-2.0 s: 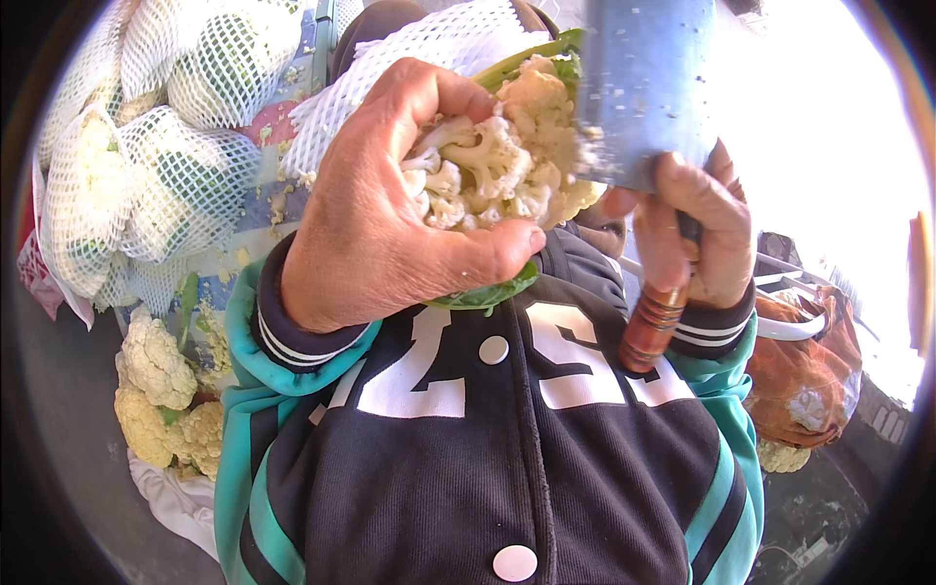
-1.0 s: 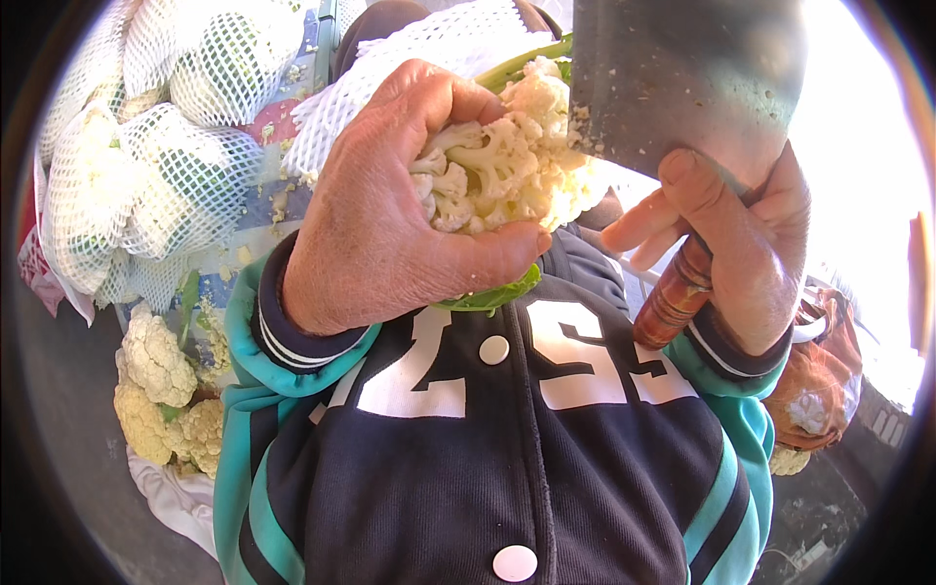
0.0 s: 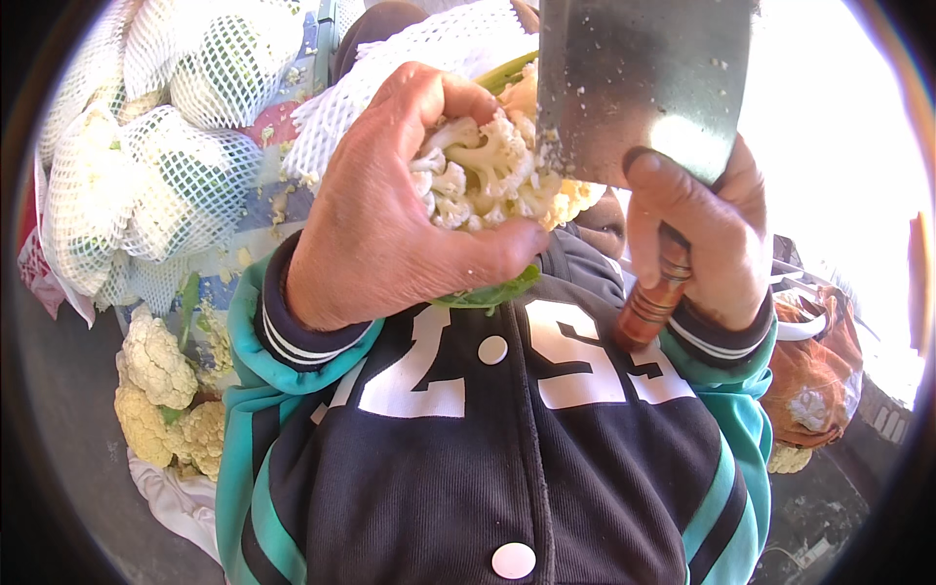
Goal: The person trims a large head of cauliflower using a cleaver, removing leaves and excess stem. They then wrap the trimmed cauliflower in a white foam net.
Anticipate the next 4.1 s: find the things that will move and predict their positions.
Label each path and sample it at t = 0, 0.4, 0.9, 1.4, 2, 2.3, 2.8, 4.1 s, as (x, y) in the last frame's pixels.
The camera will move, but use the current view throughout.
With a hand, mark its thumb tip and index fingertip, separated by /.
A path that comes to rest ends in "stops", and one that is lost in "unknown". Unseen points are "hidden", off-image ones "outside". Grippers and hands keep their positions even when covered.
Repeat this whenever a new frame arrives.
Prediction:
large cauliflower head with green leaves: (494, 164) (486, 141) (440, 117) (419, 112) (413, 119) (433, 116) (437, 119) (446, 130)
steel cleaver with wooden handle: (646, 114) (673, 97) (633, 63) (630, 34) (627, 31) (630, 24) (606, 25) (567, 26)
left hand: (507, 232)/(475, 114) (497, 218)/(452, 96) (333, 35)/(390, 24) (406, 183)/(314, 76) (386, 184)/(282, 116) (461, 192)/(348, 66) (470, 177)/(382, 57) (456, 176)/(392, 62)
right hand: (642, 148)/(623, 126) (671, 130)/(661, 121) (612, 111)/(606, 101) (600, 89)/(591, 88) (602, 89)/(594, 91) (612, 86)/(608, 81) (601, 88)/(585, 64) (601, 57)/(555, 52)

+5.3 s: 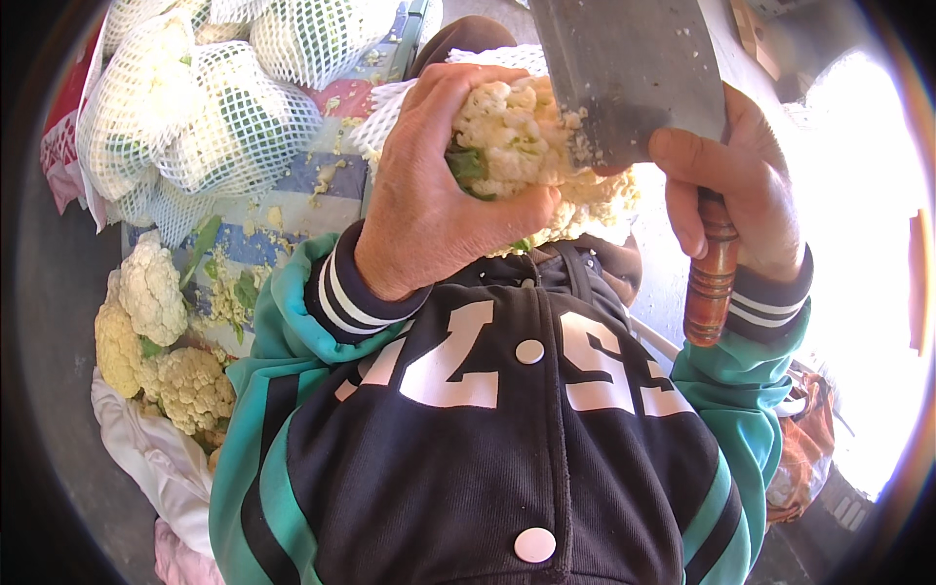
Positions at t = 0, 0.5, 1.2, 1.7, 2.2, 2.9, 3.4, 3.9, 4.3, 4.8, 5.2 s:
large cauliflower head with green leaves: (529, 158) (530, 159) (543, 153) (542, 155) (541, 153) (541, 161) (535, 164) (536, 143) (541, 126) (549, 106) (550, 100)
steel cleaver with wooden handle: (643, 105) (634, 103) (662, 95) (660, 85) (656, 81) (639, 65) (605, 70) (721, 84) (719, 109) (708, 111) (701, 106)
left hand: (548, 199)/(515, 88) (549, 202)/(519, 88) (550, 207)/(510, 73) (560, 209)/(503, 93) (557, 210)/(500, 92) (544, 218)/(509, 95) (548, 219)/(511, 98) (527, 193)/(483, 83) (516, 176)/(463, 68) (504, 125)/(454, 44) (507, 110)/(453, 35)
right hand: (662, 142)/(629, 120) (655, 137)/(616, 118) (673, 113)/(647, 112) (669, 102)/(645, 118) (664, 98)/(652, 120) (635, 83)/(627, 72) (616, 87)/(594, 81) (721, 117)/(715, 125) (712, 140)/(691, 137) (702, 147)/(693, 147) (693, 143)/(687, 145)

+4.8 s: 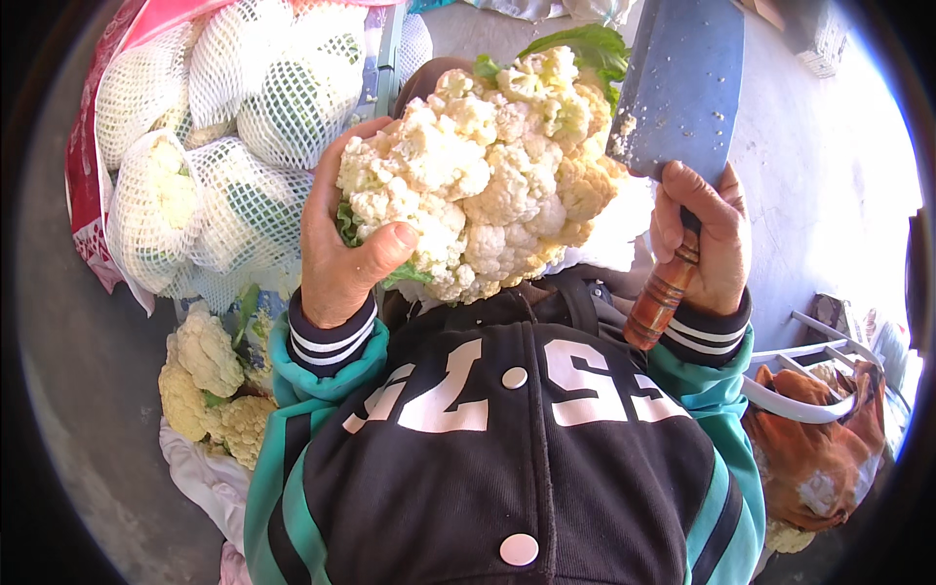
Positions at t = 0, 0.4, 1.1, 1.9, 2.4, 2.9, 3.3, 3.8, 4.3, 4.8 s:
steel cleaver with wooden handle: (677, 114) (673, 106) (686, 124) (681, 130) (688, 137) (675, 126) (673, 120) (670, 105) (675, 96) (666, 102)
left hand: (413, 228)/(384, 126) (413, 211)/(383, 116) (369, 213)/(363, 121) (352, 239)/(333, 139) (344, 226)/(328, 136) (387, 245)/(349, 112) (394, 268)/(344, 115) (318, 182)/(367, 102) (322, 151)/(382, 96) (340, 167)/(381, 103)
right hand: (674, 164)/(669, 161) (668, 157)/(666, 157) (675, 168)/(672, 168) (670, 173)/(666, 177) (677, 170)/(664, 174) (661, 173)/(648, 173) (659, 168)/(641, 170) (657, 143)/(643, 148) (658, 139)/(651, 147) (650, 145)/(637, 149)

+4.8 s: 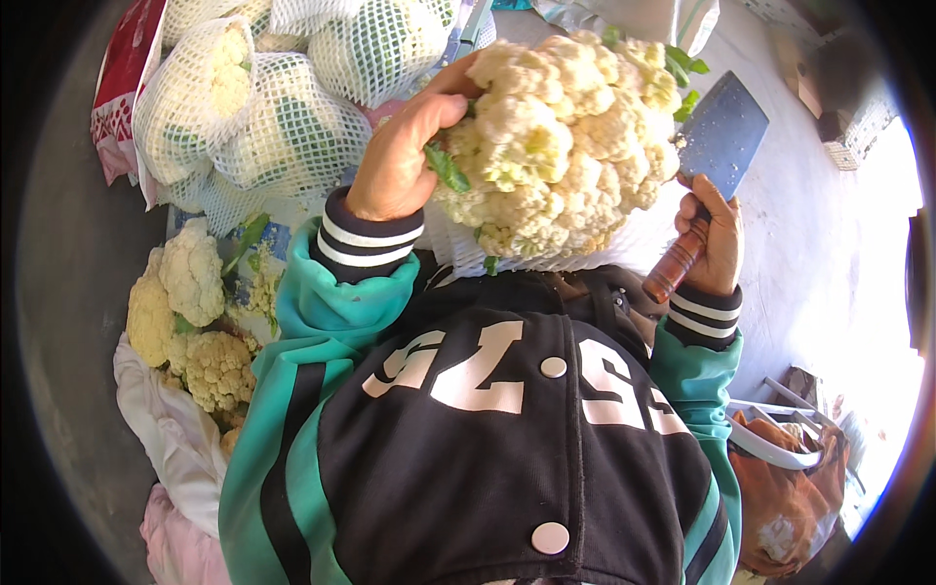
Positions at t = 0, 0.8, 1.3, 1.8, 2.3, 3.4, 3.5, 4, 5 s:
large cauliflower head with green leaves: (559, 143) (548, 118) (618, 139) (671, 125) (618, 177) (613, 193) (612, 194) (612, 196) (618, 210)
steel cleaver with wooden handle: (720, 143) (688, 141) (721, 161) (765, 172) (707, 193) (764, 124) (755, 117) (723, 97) (704, 109)
left hand: (453, 93)/(495, 59) (502, 186)/(484, 108) (580, 207)/(576, 103) (647, 219)/(630, 83) (631, 323)/(604, 145) (587, 168)/(612, 142) (590, 172)/(616, 145) (593, 179)/(623, 152) (606, 192)/(634, 171)
right hand: (698, 176)/(685, 176) (681, 190)/(681, 174) (714, 192)/(711, 188) (757, 196)/(721, 158) (694, 233)/(678, 228) (767, 184)/(754, 179) (761, 175)/(748, 170) (734, 118)/(723, 120) (716, 141)/(714, 142)

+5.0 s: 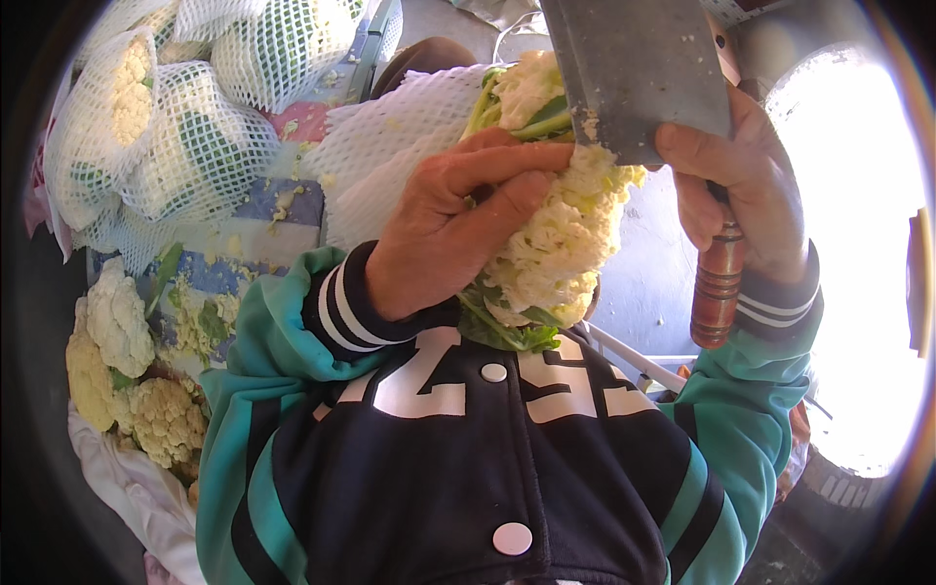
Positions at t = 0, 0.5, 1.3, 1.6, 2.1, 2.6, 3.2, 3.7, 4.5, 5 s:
large cauliflower head with green leaves: (553, 205) (549, 193) (549, 218) (547, 223) (549, 229) (554, 239) (551, 244) (542, 246) (554, 221) (551, 224)
steel cleaver with wooden handle: (646, 99) (694, 90) (668, 160) (646, 172) (634, 169) (627, 186) (625, 193) (615, 194) (683, 173) (654, 184)
left hand: (539, 188)/(567, 163) (530, 181)/(551, 155) (570, 300)/(567, 185) (572, 302)/(570, 186) (582, 298)/(582, 204) (591, 303)/(592, 214) (593, 302)/(601, 212) (590, 320)/(598, 216) (570, 323)/(565, 185) (573, 323)/(563, 182)
right hand: (659, 133)/(655, 132) (711, 108)/(682, 101) (692, 194)/(667, 175) (678, 216)/(659, 196) (674, 217)/(661, 205) (686, 262)/(659, 221) (687, 264)/(661, 233) (683, 265)/(656, 228) (694, 209)/(671, 180) (668, 220)/(660, 209)

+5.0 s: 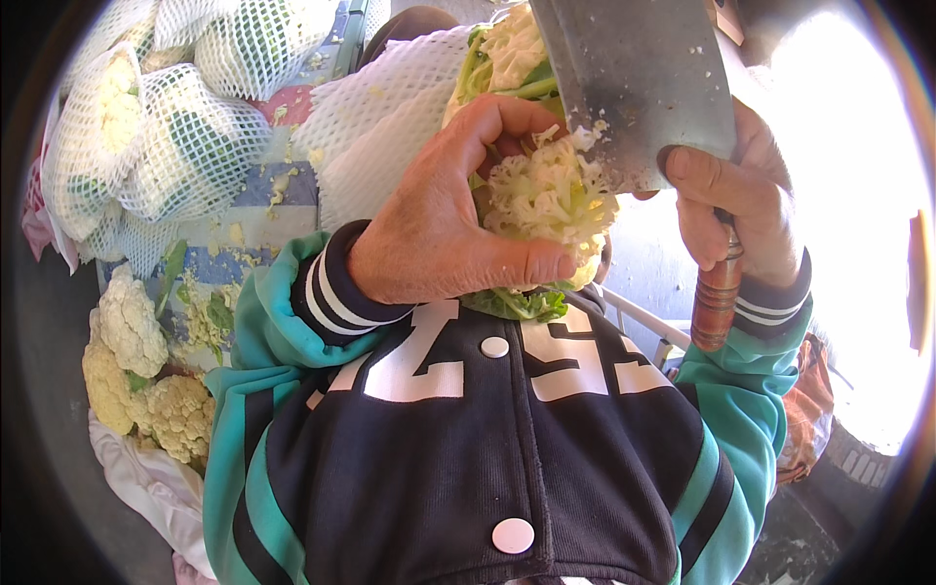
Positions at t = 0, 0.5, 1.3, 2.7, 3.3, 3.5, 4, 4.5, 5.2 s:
large cauliflower head with green leaves: (538, 168) (539, 178) (547, 157) (537, 108) (538, 113) (565, 122) (543, 120) (594, 101) (600, 107)
steel cleaver with wooden handle: (646, 114) (631, 121) (711, 87) (659, 106) (662, 115) (681, 131) (667, 118) (702, 140) (712, 131)
left hand: (570, 275)/(550, 125) (585, 273)/(555, 126) (550, 189)/(542, 121) (491, 221)/(454, 36) (501, 136)/(455, 47) (530, 147)/(475, 54) (540, 131)/(488, 22) (570, 186)/(621, 143) (574, 180)/(616, 151)
right hand: (668, 153)/(657, 142) (664, 167)/(641, 144) (726, 119)/(692, 88) (680, 149)/(614, 119) (682, 148)/(621, 124) (681, 159)/(656, 161) (662, 146)/(640, 141) (674, 158)/(660, 162) (702, 149)/(689, 150)

